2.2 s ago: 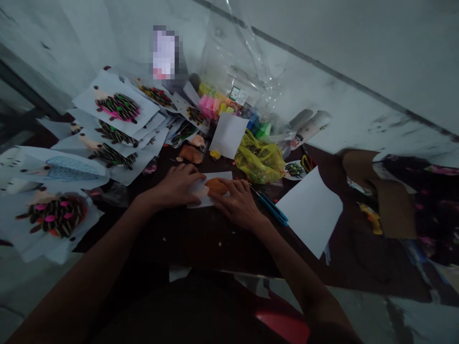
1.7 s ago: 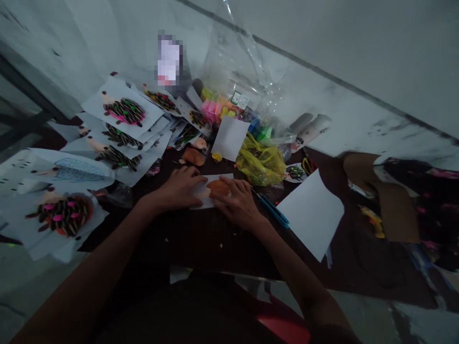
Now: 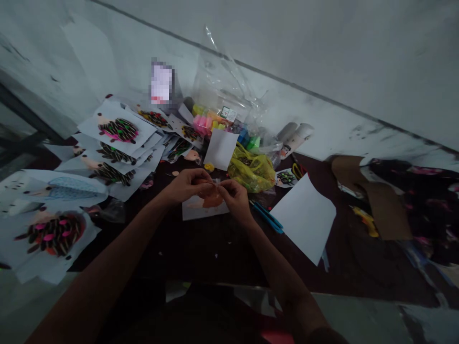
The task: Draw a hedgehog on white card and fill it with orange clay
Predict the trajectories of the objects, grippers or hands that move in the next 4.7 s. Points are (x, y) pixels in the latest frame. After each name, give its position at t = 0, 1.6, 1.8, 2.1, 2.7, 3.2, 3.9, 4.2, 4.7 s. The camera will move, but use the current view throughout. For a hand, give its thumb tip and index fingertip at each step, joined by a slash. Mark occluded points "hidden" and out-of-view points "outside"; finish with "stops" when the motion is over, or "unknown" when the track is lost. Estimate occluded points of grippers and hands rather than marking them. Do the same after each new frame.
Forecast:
small plastic bag of orange clay: (207, 189) (192, 174) (188, 175) (186, 174) (181, 171) stops
left hand: (216, 187)/(211, 184) (201, 178)/(198, 175) (193, 173)/(193, 170) (191, 178)/(193, 178) (198, 212)/(205, 195) (198, 212)/(205, 196) (198, 213)/(205, 196) (199, 213)/(206, 195) (197, 212)/(206, 189)
right hand: (218, 186)/(218, 190) (216, 193)/(213, 192) (213, 197)/(208, 199) (209, 198)/(208, 197) (206, 199)/(205, 198) (210, 199)/(206, 197) (208, 207)/(204, 202) (210, 206)/(204, 203) (212, 204)/(202, 199)

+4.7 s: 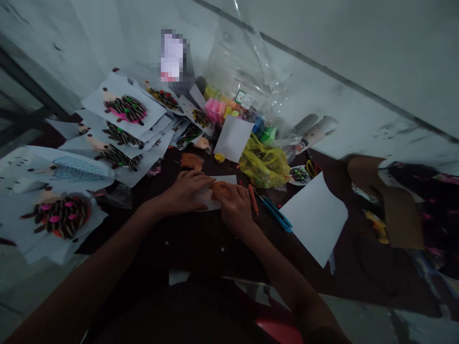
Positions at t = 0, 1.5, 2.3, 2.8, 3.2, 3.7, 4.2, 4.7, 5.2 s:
left hand: (205, 204)/(216, 181) (206, 204)/(215, 178) (205, 206)/(213, 180) (205, 206)/(213, 180) (206, 206)/(214, 178) (205, 205)/(212, 178) (202, 199)/(210, 179) (198, 192)/(207, 176) (199, 180)/(201, 180)
right hand: (221, 197)/(211, 191) (222, 198)/(213, 193) (231, 196)/(219, 193) (231, 200)/(219, 196) (227, 202)/(213, 196) (231, 198)/(219, 196) (233, 198)/(219, 195) (244, 193)/(231, 189) (244, 196)/(233, 191)

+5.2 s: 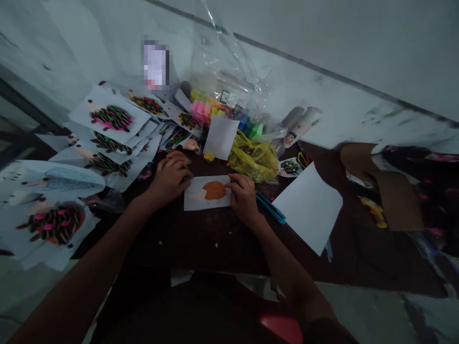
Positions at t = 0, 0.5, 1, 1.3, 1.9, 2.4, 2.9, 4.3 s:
white card with orange clay hedgehog: (208, 192) (201, 189) stops
small plastic bag of orange clay: (177, 157) hidden hidden hidden (184, 155) (183, 159) (185, 154) (207, 179)
left hand: (189, 180)/(192, 180) (184, 173)/(191, 170) (187, 172)/(192, 170) (186, 173)/(191, 170) (182, 165)/(191, 158) (186, 169)/(194, 163) (182, 160)/(188, 158) (206, 168)/(207, 166)
right hand: (235, 191)/(223, 187) (223, 200)/(209, 194) (212, 199)/(208, 193) (214, 197)/(211, 192) (225, 185)/(219, 180) (217, 189)/(214, 180) (222, 181)/(217, 174) (211, 170)/(212, 172)

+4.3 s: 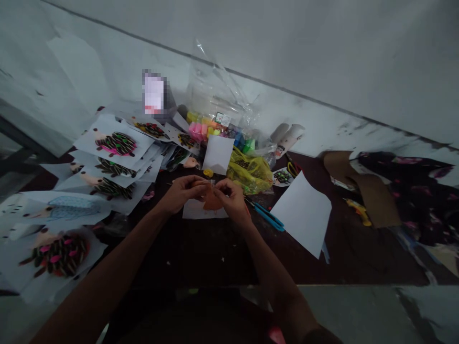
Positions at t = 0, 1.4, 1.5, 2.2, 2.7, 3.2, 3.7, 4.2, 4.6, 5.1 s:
small plastic bag of orange clay: (211, 196) (181, 176) (181, 175) (176, 174) stops
left hand: (210, 186)/(208, 183) (183, 172)/(183, 167) (183, 171)/(184, 165) (205, 208)/(212, 191) stops
right hand: (213, 187)/(214, 189) (223, 194)/(217, 194) (222, 196)/(216, 195) (217, 201)/(214, 197) (224, 201)/(215, 194) (222, 203)/(213, 195) (221, 201)/(213, 193) (222, 206)/(214, 197) (226, 204)/(216, 195) (222, 201)/(213, 193)

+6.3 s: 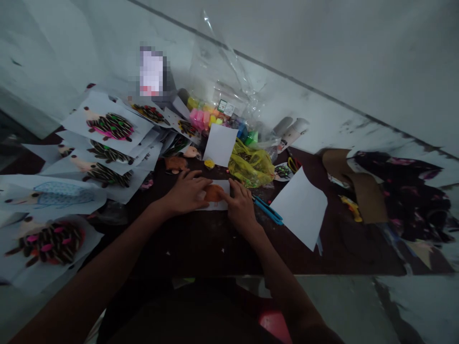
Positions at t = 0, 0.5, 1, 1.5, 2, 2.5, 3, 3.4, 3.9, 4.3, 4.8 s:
small plastic bag of orange clay: (176, 163) (176, 163) (176, 163) hidden hidden hidden hidden hidden hidden hidden (202, 177)
left hand: (207, 201)/(213, 184) (207, 202)/(213, 184) (208, 199)/(214, 181) (190, 177)/(197, 172) (194, 180)/(197, 178) (191, 177)/(196, 177) (184, 172)/(192, 173) (184, 173)/(191, 174) (181, 166)/(188, 162) (178, 167)/(183, 164) (202, 174)/(204, 175)
right hand: (229, 200)/(217, 190) (229, 196)/(220, 189) (227, 189)/(224, 184) (208, 190)/(207, 188) (212, 190)/(210, 186) (228, 181)/(226, 184) (235, 178)/(232, 181) (234, 179)/(232, 184) (235, 178)/(233, 180) (233, 180)/(233, 187) (224, 185)/(221, 182)

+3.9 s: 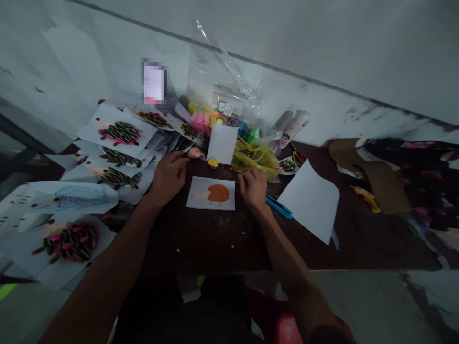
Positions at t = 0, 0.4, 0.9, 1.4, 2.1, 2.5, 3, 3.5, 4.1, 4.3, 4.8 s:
small plastic bag of orange clay: hidden hidden (207, 174) (218, 185) (218, 191) (219, 191) (230, 173) (214, 164) (201, 160) (204, 164) (199, 160)
small blank white card: (223, 144) (223, 144) (223, 144) (223, 144) (223, 144) (223, 144) (223, 144) (223, 144) (223, 144) (224, 141) (253, 153)
left hand: (186, 165)/(193, 162) (184, 167)/(188, 164) (206, 169)/(209, 172) (220, 185)/(219, 184) (219, 189)/(219, 190) (218, 186)/(213, 192) (196, 172)/(201, 174) (183, 167)/(191, 168) (193, 166)/(202, 161) (194, 167)/(202, 163) (192, 163)/(194, 160)
right hand: (240, 174)/(238, 177) (238, 176)/(238, 183) (229, 180)/(226, 178) (228, 180)/(230, 189) (227, 181)/(226, 188) (228, 181)/(228, 189) (243, 170)/(242, 182) (223, 161)/(224, 170) (206, 154)/(205, 152) (215, 154)/(214, 152) (230, 161)/(230, 163)

